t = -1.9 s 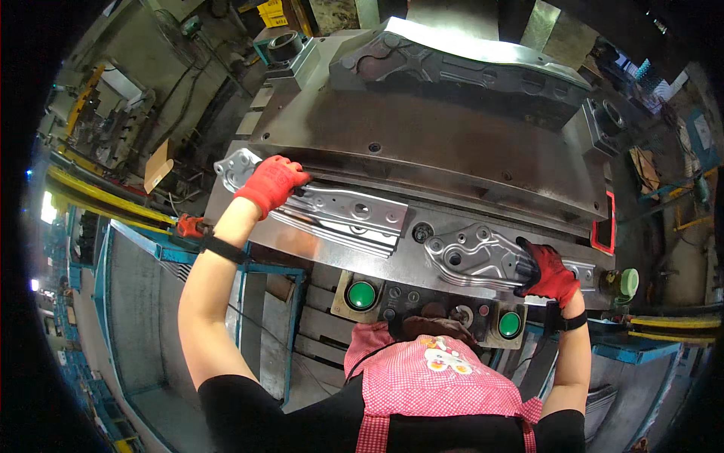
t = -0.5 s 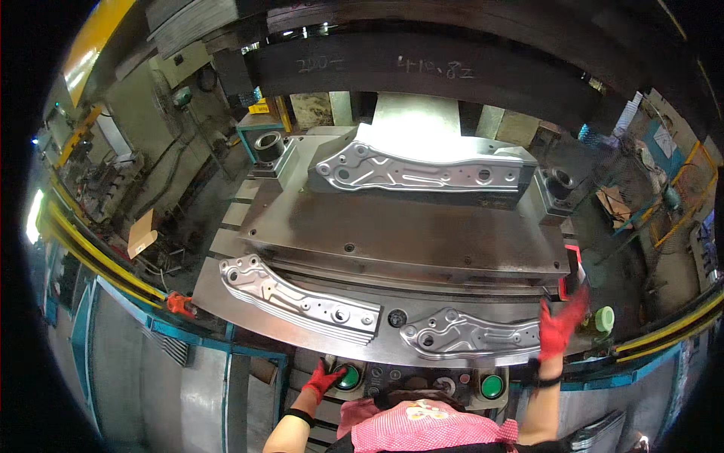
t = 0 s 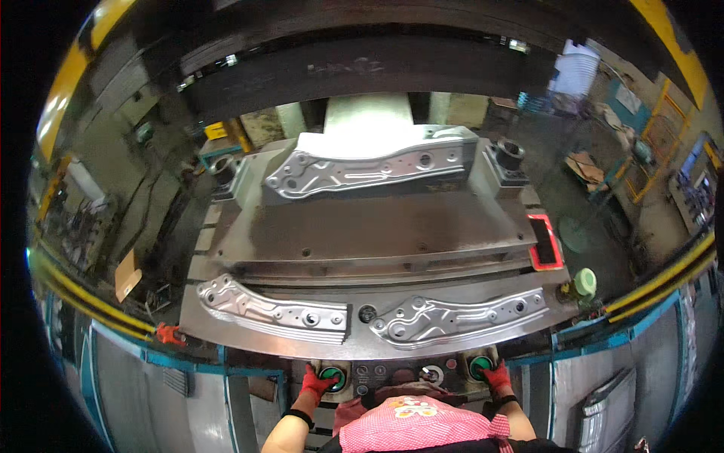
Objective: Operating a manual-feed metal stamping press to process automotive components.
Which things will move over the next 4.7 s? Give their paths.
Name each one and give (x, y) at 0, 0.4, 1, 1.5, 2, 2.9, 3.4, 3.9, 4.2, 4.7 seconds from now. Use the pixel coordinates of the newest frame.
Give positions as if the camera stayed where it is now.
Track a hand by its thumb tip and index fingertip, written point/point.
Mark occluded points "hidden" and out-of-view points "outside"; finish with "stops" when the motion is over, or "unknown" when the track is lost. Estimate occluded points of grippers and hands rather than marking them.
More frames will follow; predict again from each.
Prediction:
stamped silver metal bracket: (364, 172) (364, 172) (364, 172) (364, 172) (358, 178) (266, 311) stops
stamped silver metal bracket: (458, 318) (458, 318) (458, 318) (458, 319) (452, 320) (439, 255) (341, 171) (347, 176) stops
left hand: (339, 381)/(305, 365) (336, 381)/(304, 363) (332, 378)/(303, 363) (296, 272)/(293, 231) (338, 180)/(354, 162) (255, 319)/(240, 294) (257, 372)/(236, 356) (342, 375)/(311, 368) (336, 381)/(305, 366) (334, 380)/(304, 365)
right hand: (477, 371)/(499, 357) (477, 370)/(501, 358) (475, 366)/(499, 353) (477, 334)/(487, 286) (472, 346)/(460, 299) (465, 284)/(458, 237) (366, 170)/(341, 150) (524, 275)/(563, 253) (490, 366)/(509, 357) (476, 371)/(499, 355)

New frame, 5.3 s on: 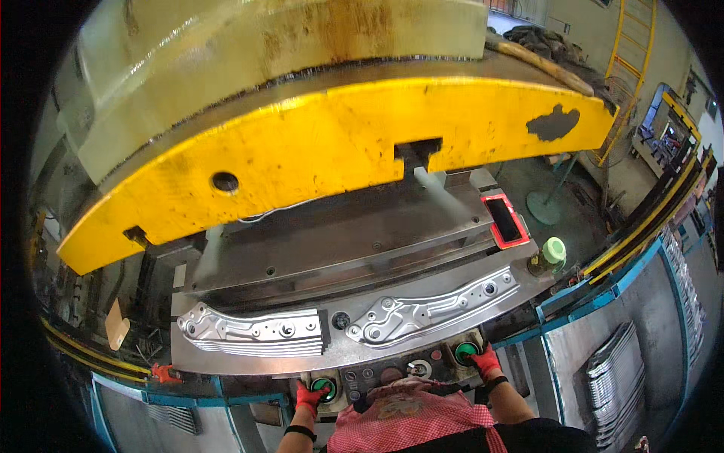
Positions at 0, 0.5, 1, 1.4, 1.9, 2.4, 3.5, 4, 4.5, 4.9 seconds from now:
stamped silver metal bracket: (283, 211) (283, 211) (310, 179) (259, 272) (255, 323) (250, 324) stops
stamped silver metal bracket: (432, 310) (432, 310) (431, 312) (436, 313) (436, 300) (315, 182) stops
left hand: (328, 388)/(299, 378) (263, 382)/(269, 364) (312, 182)/(319, 161) (237, 271)/(255, 254) (250, 328)/(247, 304) (237, 361)/(217, 344) (332, 388)/(300, 379) unknown
right hand: (468, 356)/(489, 340) (505, 303)/(535, 277) (450, 333)/(431, 289) (455, 334)/(438, 288) (456, 321)/(440, 278) (319, 185)/(295, 164) (469, 355)/(485, 338) (470, 358)/(492, 340) (466, 355)/(485, 338) (516, 305)/(545, 282)

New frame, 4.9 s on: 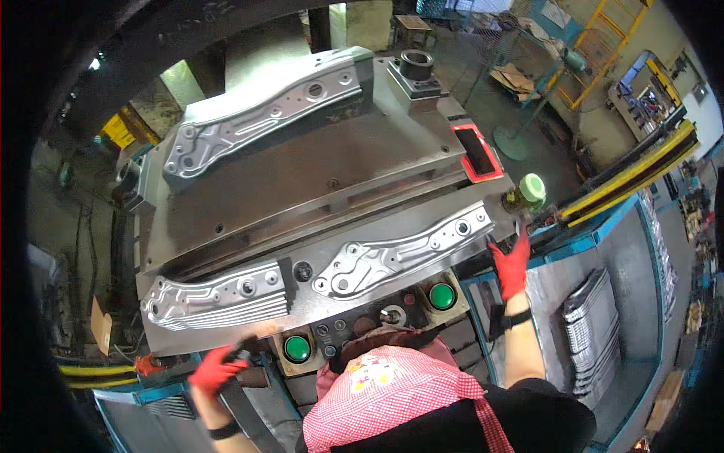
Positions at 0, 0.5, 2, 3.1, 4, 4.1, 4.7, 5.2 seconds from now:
stamped silver metal bracket: (260, 121) (259, 122) (210, 284) stops
stamped silver metal bracket: (402, 254) (402, 255) (271, 119) (266, 124) (266, 124) (266, 124) (266, 124) (248, 139)
left hand: (237, 368)/(242, 349) (258, 121)/(266, 96) (204, 329)/(179, 315) (310, 344)/(276, 341) (305, 343)/(273, 335) (306, 342)/(276, 334) (214, 203)/(205, 166) (211, 145)/(224, 120)
right hand: (491, 245)/(522, 222) (424, 278)/(401, 235) (271, 117)/(240, 103) (445, 297)/(464, 277) (440, 296)/(461, 278) (441, 297)/(462, 278) (426, 280)/(409, 235) (433, 280)/(414, 234)

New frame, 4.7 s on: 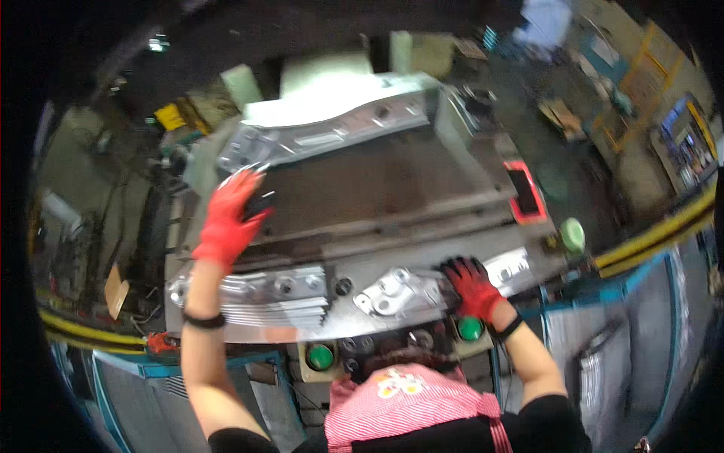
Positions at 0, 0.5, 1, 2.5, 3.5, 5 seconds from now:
stamped silver metal bracket: (321, 135) (302, 151) (246, 281) stops
stamped silver metal bracket: (441, 288) (443, 285) (444, 278) (307, 147) (307, 147) (292, 155)
left hand: (265, 211)/(261, 174) (267, 153)/(283, 131) (219, 282)/(227, 263) (329, 353)/(299, 347) (325, 354)/(295, 340) (267, 155)/(285, 132)
right hand: (457, 312)/(447, 267) (463, 312)/(453, 266) (463, 300)/(455, 256) (520, 295)/(544, 289) (467, 326)/(486, 314) (417, 291)/(434, 260)

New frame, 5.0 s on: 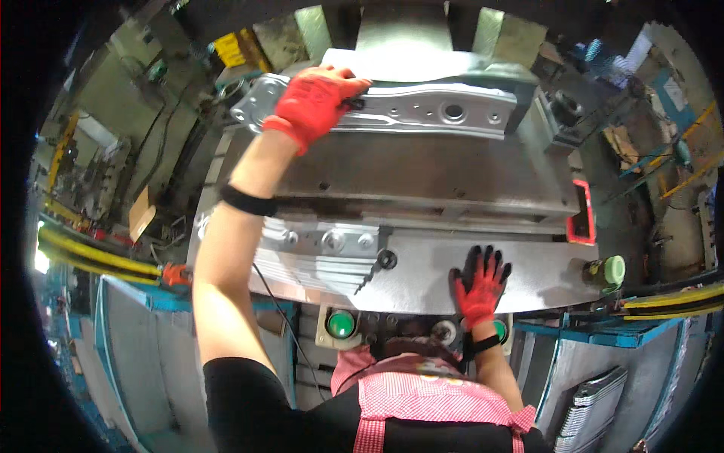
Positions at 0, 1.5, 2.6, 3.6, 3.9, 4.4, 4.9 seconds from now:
stack of nested silver metal brackets: (294, 256) (268, 255) (255, 279) (310, 305) (316, 298) (320, 306) (244, 331)
left hand: (342, 103)/(368, 84) (205, 224)/(217, 221) (185, 270)/(204, 271) (286, 314)/(305, 319) (310, 307)/(329, 311) (309, 300)/(326, 295) (247, 353)/(255, 336)
right hand: (457, 280)/(481, 253) (397, 232)/(386, 227) (288, 273)/(286, 248) (335, 294)/(376, 285) (336, 294)/(381, 287) (338, 319)/(344, 303) (262, 354)/(269, 315)

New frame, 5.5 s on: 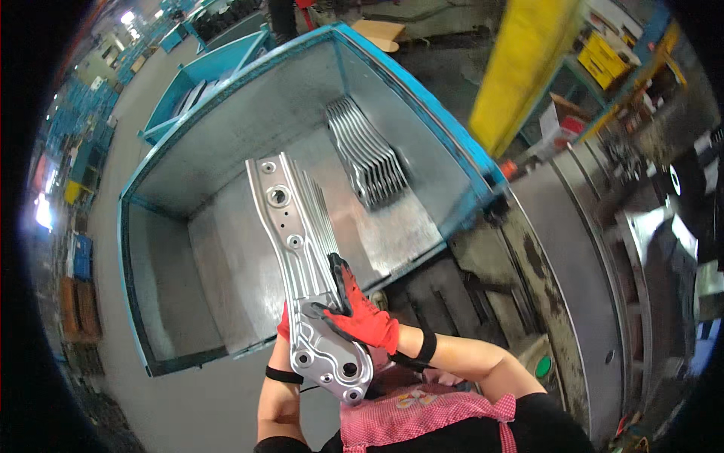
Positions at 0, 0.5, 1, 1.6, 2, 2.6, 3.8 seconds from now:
stack of nested silver metal brackets: (305, 272) (327, 221) (317, 175) (326, 180) (328, 179) hidden hidden
left hand: (302, 273)/(328, 269) (311, 219)/(320, 225) (310, 170)/(303, 184) (322, 208)/(319, 209) (313, 254)/(299, 253) (416, 327)/(407, 312) (480, 383)/(476, 370)
right hand: (322, 316)/(341, 264) (344, 225)/(340, 219) (346, 179)/(356, 153) (405, 282)/(414, 269) (458, 358)/(462, 357) (429, 452)/(426, 450) outside

